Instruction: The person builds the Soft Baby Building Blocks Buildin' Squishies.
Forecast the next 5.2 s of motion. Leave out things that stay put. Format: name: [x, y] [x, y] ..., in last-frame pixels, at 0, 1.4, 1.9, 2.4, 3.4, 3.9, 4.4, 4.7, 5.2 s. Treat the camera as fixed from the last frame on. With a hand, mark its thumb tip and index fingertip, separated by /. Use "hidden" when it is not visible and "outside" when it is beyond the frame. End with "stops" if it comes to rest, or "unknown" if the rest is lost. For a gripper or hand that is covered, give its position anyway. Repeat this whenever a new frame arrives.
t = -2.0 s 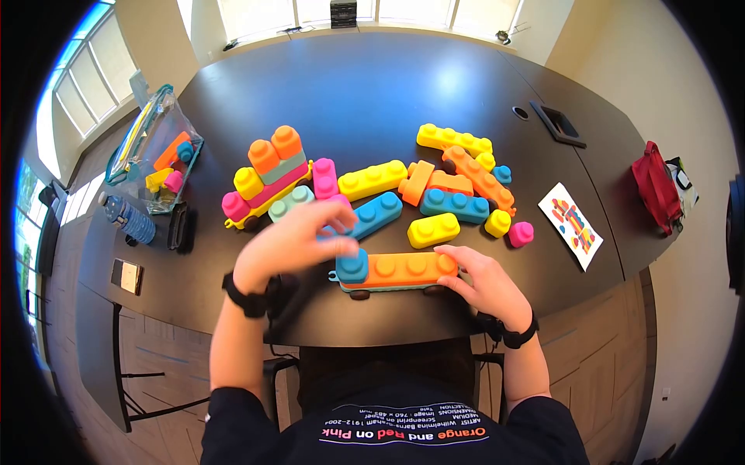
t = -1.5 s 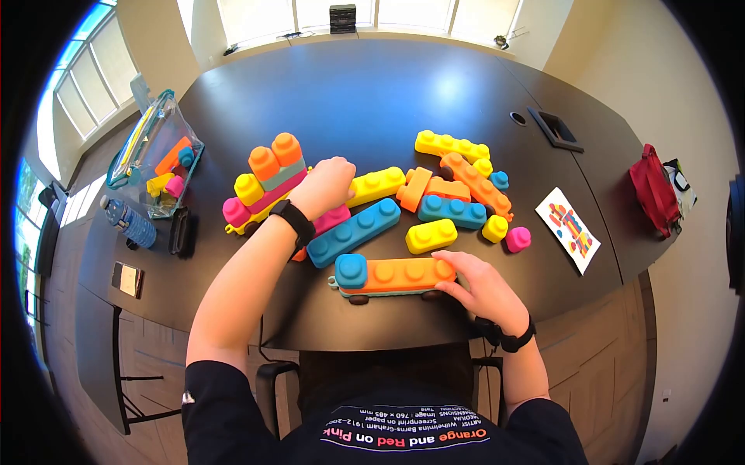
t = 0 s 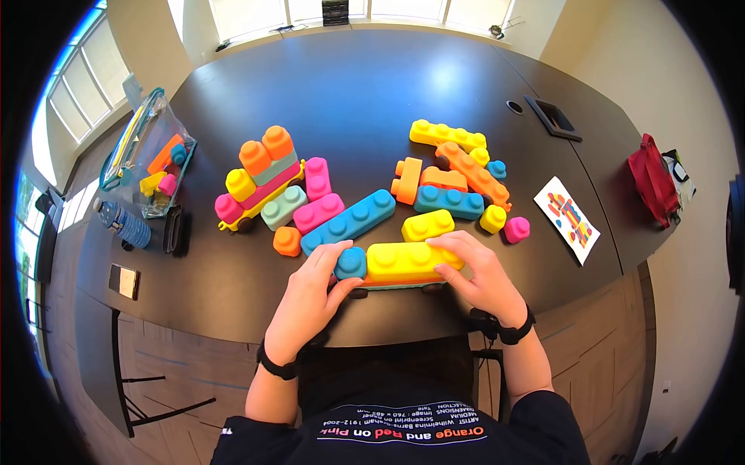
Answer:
yellow three-stud block: [413, 258] [413, 260] [413, 261] [414, 261] [416, 263] [409, 276] stops
pink two-stud block: [318, 212] [316, 209] [360, 254] [363, 259] [376, 264] [360, 258] stops
pink two-stud block: [317, 178] [317, 178] [317, 178] [317, 178] [440, 218] [432, 253] stops
left hand: [356, 278]/[351, 241] [309, 212]/[301, 195] [345, 259]/[342, 232] [344, 231]/[345, 211] [408, 221]/[430, 180] [348, 266]/[344, 232] stops
right hand: [438, 264]/[433, 240] [440, 270]/[439, 236] [439, 270]/[438, 236] [440, 270]/[438, 236] [447, 237]/[455, 190] [447, 265]/[447, 232] [442, 266]/[439, 236] [447, 262]/[444, 227] [447, 263]/[448, 223]

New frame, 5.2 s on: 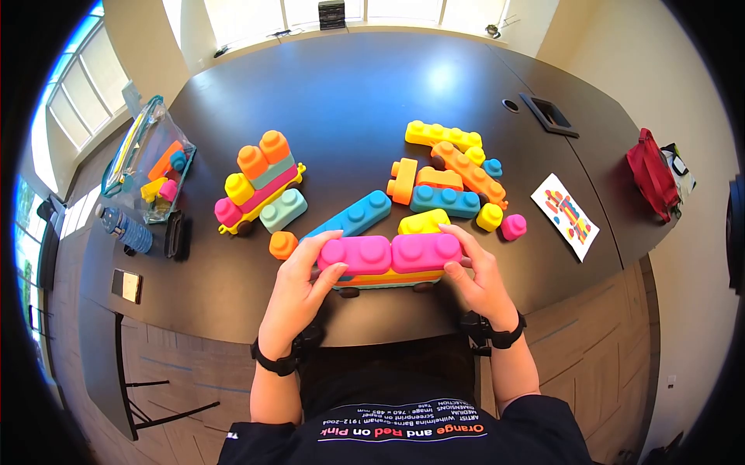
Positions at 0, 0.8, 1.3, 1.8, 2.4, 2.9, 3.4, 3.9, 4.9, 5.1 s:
pink two-stud block: [355, 256] [355, 256] [352, 257] [358, 271] [365, 269] [361, 270] stops
pink two-stud block: [426, 252] [427, 252] [425, 253] [421, 267] [422, 262] stops
blue four-stud block: [347, 222] [345, 225] [377, 207] [388, 241] stops
orange single-stud block: [282, 244] [282, 244] [282, 244] [282, 244] [282, 244] [282, 244] [282, 244] [282, 247] [319, 251] [332, 236]
left hand: [342, 260]/[339, 230] [321, 247]/[317, 222] [322, 238]/[324, 193] [344, 260]/[347, 218] [346, 264]/[346, 224] [345, 264]/[332, 210] [299, 238]/[280, 200] [289, 249]/[280, 228] [323, 257]/[343, 207] [343, 277]/[312, 188]
right hand: [441, 261]/[442, 221] [441, 262]/[443, 222] [452, 254]/[465, 194] [451, 244]/[448, 209] [446, 242]/[442, 208] [446, 243]/[446, 204] [448, 244]/[450, 208] [448, 245]/[450, 207] [449, 245]/[451, 206] [451, 247]/[457, 204]

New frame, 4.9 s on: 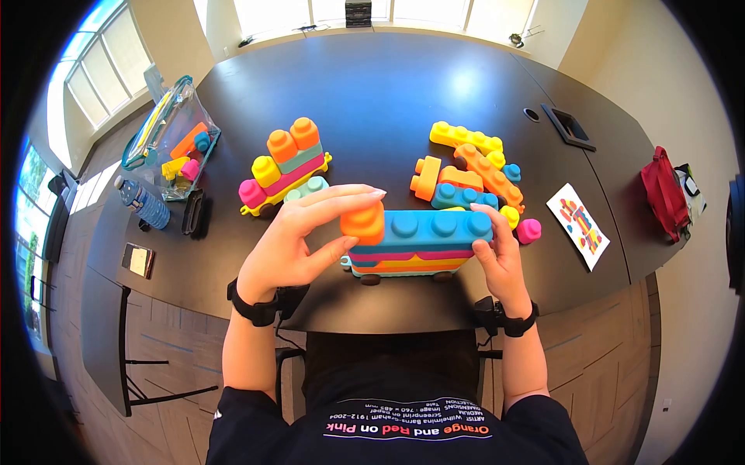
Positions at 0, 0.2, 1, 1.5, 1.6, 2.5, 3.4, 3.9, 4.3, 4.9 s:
mint wheeled block wagon with orange and blue blocks: [406, 270] [407, 269] [402, 134] [399, 129] [396, 133] [395, 143] stops
yellow three-stud block: [418, 260] [418, 261] [414, 123] [410, 118] [408, 122] [406, 132] stops
pink two-stud block: [382, 256] [382, 256] [387, 113] [381, 109] [379, 112] [374, 119] stops
pink two-stud block: [445, 253] [445, 253] [429, 117] [424, 112] [420, 115] [422, 123] stops
blue four-stud block: [420, 230] [418, 229] [408, 94] [404, 90] [401, 93] [401, 102] stops
orange single-stud block: [362, 222] [362, 219] [363, 75] [363, 72] [359, 77] [362, 84] [362, 87] [370, 82] [361, 87] [361, 86]
yellow wheeled wagon with stepped blocks: [285, 173] [285, 173] [285, 173] [285, 173] [285, 173] [299, 158] [304, 155] stops
left hand: [352, 239]/[378, 190] [369, 260]/[348, 171] [364, 107]/[358, 85] [361, 102]/[353, 85] [358, 106]/[351, 89] [315, 123]/[307, 113] [323, 119]/[317, 110] [329, 118]/[321, 108] [330, 118]/[322, 107] [311, 175]/[312, 158]
right hand: [470, 239]/[474, 203] [472, 241]/[479, 201] [445, 114]/[452, 93] [442, 109]/[448, 88] [438, 111]/[444, 90] [438, 116]/[441, 100] [439, 121]/[442, 105] [442, 119]/[445, 106] [438, 122]/[443, 104] [553, 222]/[552, 222]

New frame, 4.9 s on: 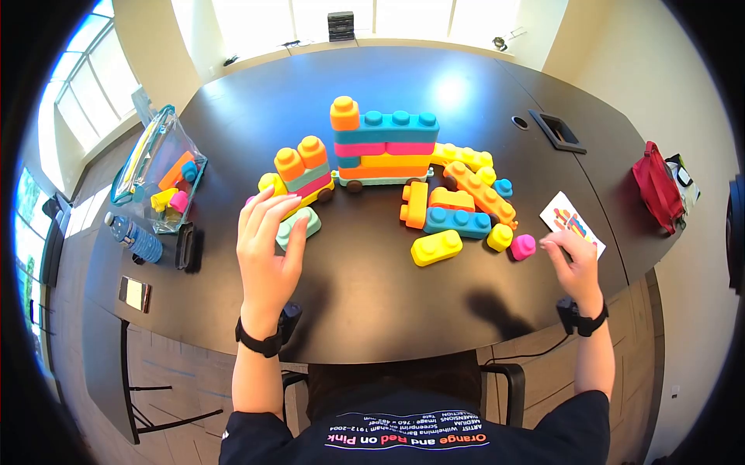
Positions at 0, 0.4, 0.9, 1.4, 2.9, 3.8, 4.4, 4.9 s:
orange wheeled base: [478, 192] [478, 192] [478, 192] [478, 192] [411, 279] [412, 287] stops
blue three-stud block: [456, 222] [456, 222] [456, 222] [456, 222] [456, 222] [456, 222] [456, 221] [451, 205]
left hand: [298, 215]/[297, 198] [297, 224]/[295, 212] [313, 216]/[311, 205] [310, 218]/[307, 207] [366, 298]/[363, 250] [377, 306]/[379, 269] [379, 306]/[382, 268] [381, 285]/[379, 241]
right hand: [547, 241]/[547, 241] [606, 198]/[613, 210] [533, 94]/[540, 90] [474, 162]/[463, 148] [404, 295]/[370, 268] [450, 288]/[446, 270] [477, 232]/[478, 213] [482, 216]/[489, 202]

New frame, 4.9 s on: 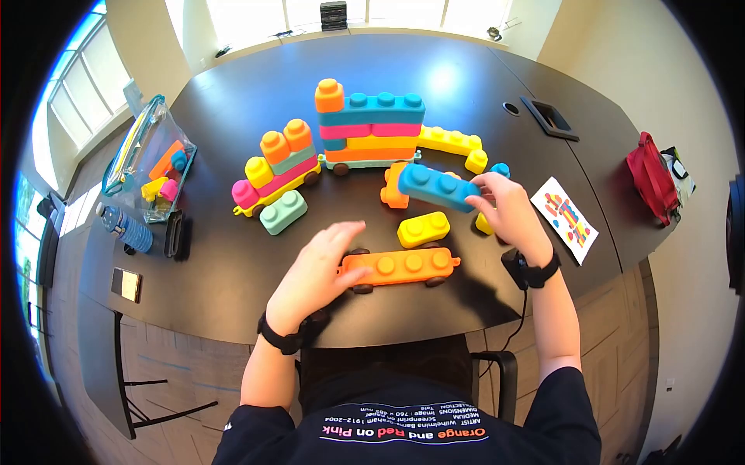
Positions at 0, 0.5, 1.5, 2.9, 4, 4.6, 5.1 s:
orange wheeled base: [397, 267] [392, 279] [402, 276] [404, 277] [401, 277] [395, 278] [384, 280]
blue three-stud block: [439, 187] [387, 260] [391, 261] [395, 260] [392, 261] [386, 268] [377, 275]
yellow single-stud block: [484, 223] [484, 223] [484, 223] [446, 256] [444, 256] hidden hidden
orange two-stud block: [439, 183] [439, 183] [439, 183] [439, 183] [437, 186] [387, 240] [375, 256]
left hand: [366, 267]/[363, 221] [356, 267]/[356, 245] [369, 271]/[369, 250] [373, 270]/[374, 249] [369, 271]/[369, 246] [362, 276]/[349, 247] [368, 276]/[355, 234]
right hand: [469, 197]/[476, 183] [419, 264]/[422, 245] [440, 251]/[437, 218] [447, 267]/[444, 241] [443, 186]/[455, 175] [398, 256]/[409, 223] [387, 273]/[393, 240]

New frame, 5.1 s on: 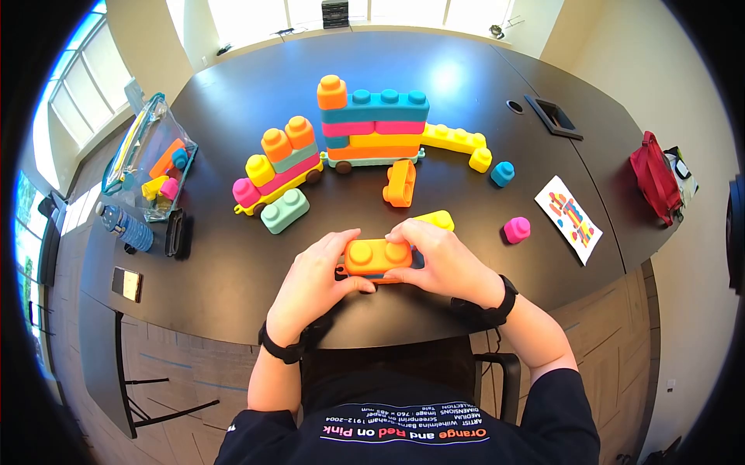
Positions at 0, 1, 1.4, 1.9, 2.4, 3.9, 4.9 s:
blue three-stud block: [381, 276] [408, 264] [405, 266] [393, 274] [391, 274] [392, 274] [385, 278]
orange two-stud block: [378, 256] [376, 256] [374, 255] [372, 255] [372, 255] [374, 255] [370, 271]
orange two-stud block: [399, 184] [401, 191] [425, 188] [438, 249] [437, 252] [437, 251] [419, 250]
yellow two-stud block: [434, 221] [434, 221] [434, 221] [434, 221] [434, 221] [426, 225] [367, 250]
left hand: [371, 276]/[359, 234] [370, 271]/[359, 236] [368, 272]/[356, 236] [366, 272]/[355, 236] [366, 271]/[358, 236] [365, 271]/[357, 235] [366, 271]/[349, 222]
right hand: [391, 273]/[397, 240] [409, 207]/[401, 182] [448, 203]/[433, 176] [457, 260]/[443, 231] [442, 257]/[431, 231] [446, 225]/[439, 208] [389, 257]/[388, 230]

